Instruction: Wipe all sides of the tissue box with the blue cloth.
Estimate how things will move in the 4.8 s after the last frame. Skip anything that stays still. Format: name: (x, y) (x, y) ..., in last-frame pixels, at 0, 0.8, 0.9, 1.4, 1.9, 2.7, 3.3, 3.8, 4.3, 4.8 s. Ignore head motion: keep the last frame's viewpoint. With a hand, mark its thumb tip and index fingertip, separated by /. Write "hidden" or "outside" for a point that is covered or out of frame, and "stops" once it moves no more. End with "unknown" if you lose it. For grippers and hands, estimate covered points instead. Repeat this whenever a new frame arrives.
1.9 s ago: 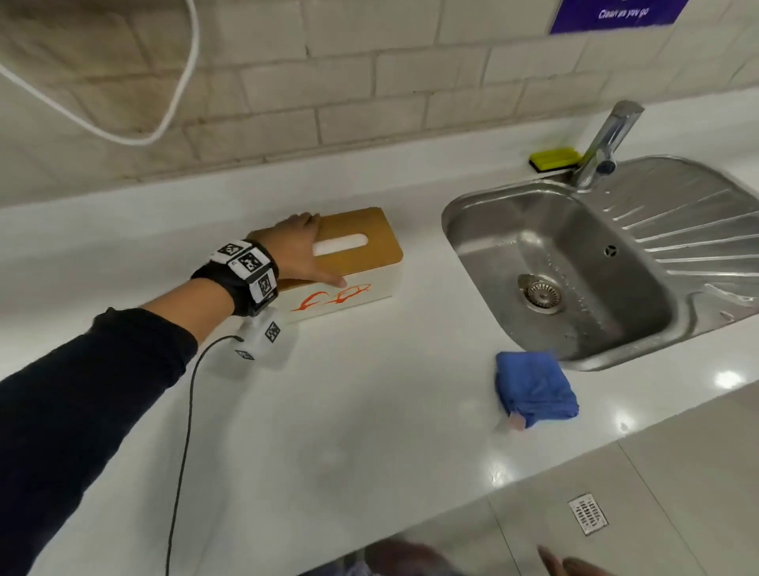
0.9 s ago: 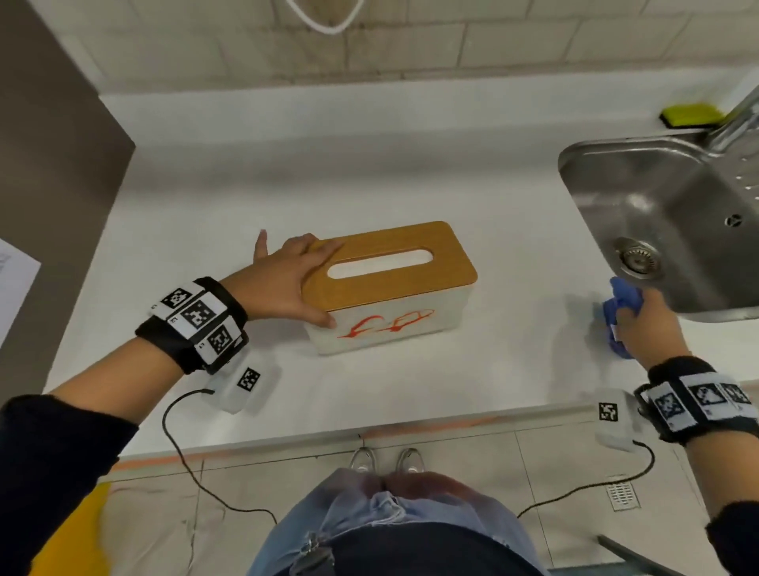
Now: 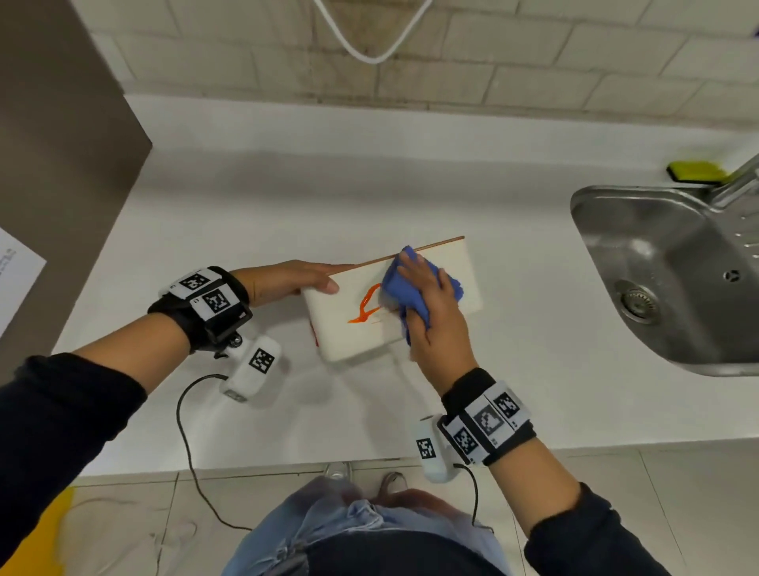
white tissue box with wooden lid: (391, 299) (400, 292) (400, 291) (392, 282) (387, 289) (385, 294) (385, 288) (386, 278) (364, 246) (280, 253)
blue cloth: (416, 289) (425, 275) (378, 308) (396, 293) (461, 363) (427, 272) (428, 301) (423, 317) (395, 309) (394, 265)
left hand: (340, 296)/(368, 280) (352, 300)/(378, 278) (351, 298)/(375, 275) (340, 289)/(362, 275) (334, 294)/(355, 280) (333, 298)/(360, 276) (335, 298)/(361, 273) (368, 242)/(376, 228) (334, 349)/(328, 210) (282, 326)/(203, 209)
right hand: (409, 299)/(391, 261) (414, 290)/(398, 253) (372, 328)/(349, 296) (391, 310)/(365, 287) (480, 354)/(448, 340) (425, 263)/(445, 234) (433, 316)/(408, 281) (434, 298)/(430, 283) (415, 285)/(387, 276) (395, 256)/(410, 228)

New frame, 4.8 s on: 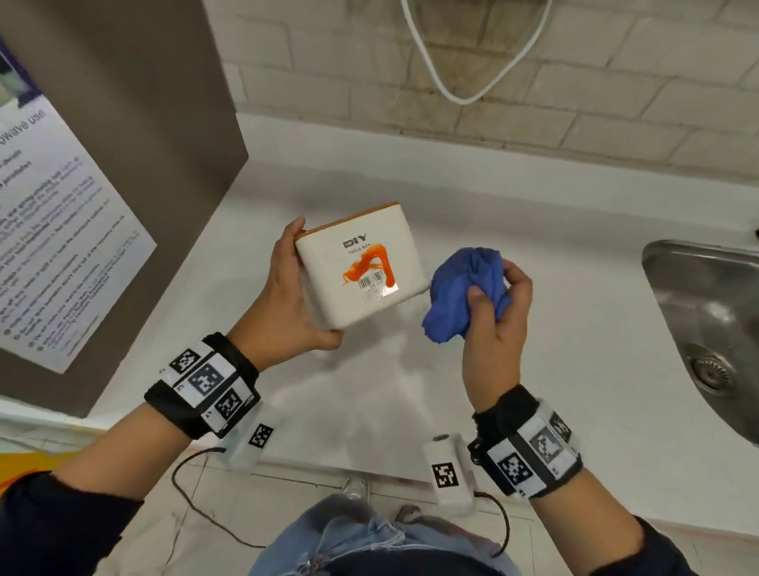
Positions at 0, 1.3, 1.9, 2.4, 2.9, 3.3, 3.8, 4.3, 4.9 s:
white tissue box with wooden lid: (362, 265) (355, 251) (362, 255) (359, 244) (358, 249) (382, 200) (404, 259) (407, 255) (392, 283)
blue cloth: (465, 291) (358, 259) (347, 285) (346, 261) (473, 317) (461, 365) (452, 325) (422, 326) (448, 270)
left hand: (350, 333)/(305, 218) (371, 305)/(324, 229) (365, 314)/(322, 228) (366, 307)/(322, 220) (356, 305)/(320, 218) (380, 258)/(302, 179) (332, 361)/(273, 207) (438, 327)/(337, 203) (396, 343)/(334, 224)
right hand: (472, 283)/(491, 258) (345, 274)/(329, 256) (337, 314)/(319, 284) (329, 288)/(310, 268) (475, 280)/(468, 281) (478, 279)/(415, 328) (477, 253)/(445, 254) (382, 302)/(472, 248) (432, 265)/(448, 242)

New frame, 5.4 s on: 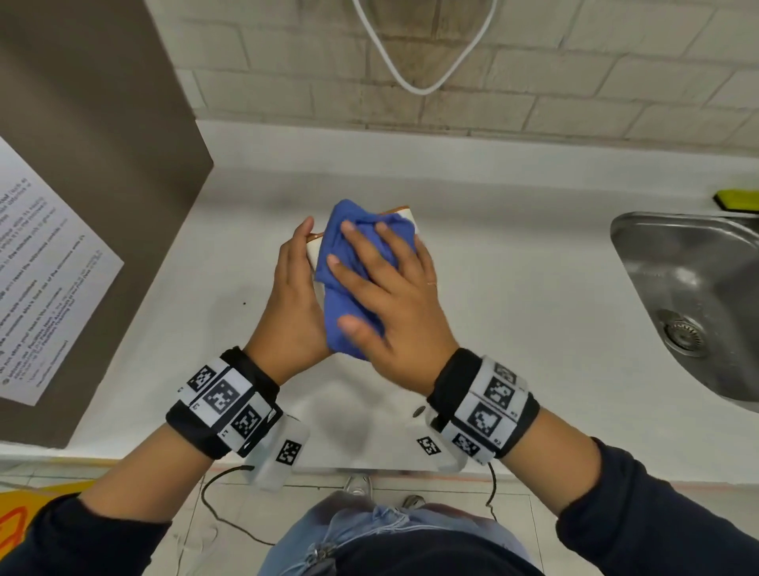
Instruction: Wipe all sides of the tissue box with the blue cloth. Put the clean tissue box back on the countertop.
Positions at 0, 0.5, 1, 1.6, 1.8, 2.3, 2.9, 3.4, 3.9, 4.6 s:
white tissue box with wooden lid: (363, 267) (358, 270) (363, 256) (353, 256) (357, 252) (361, 258) (342, 264) (339, 276) (403, 298) (411, 267)
blue cloth: (359, 273) (394, 275) (401, 275) (410, 289) (451, 294) (472, 215) (375, 253) (397, 271) (506, 355) (502, 364)
left hand: (371, 318)/(309, 220) (372, 322)/(315, 220) (372, 314)/(314, 210) (353, 317)/(313, 217) (354, 314)/(312, 212) (355, 322)/(315, 219) (347, 323)/(305, 219) (306, 322)/(300, 237) (331, 309)/(365, 261) (410, 296)/(426, 267)
right hand: (339, 298)/(334, 255) (384, 255)/(379, 225) (381, 254)/(372, 237) (409, 296)/(396, 302) (464, 274)/(441, 264) (489, 153)/(457, 197) (372, 238)/(380, 244) (397, 258)/(402, 261) (515, 336)/(524, 326) (513, 342)/(524, 342)

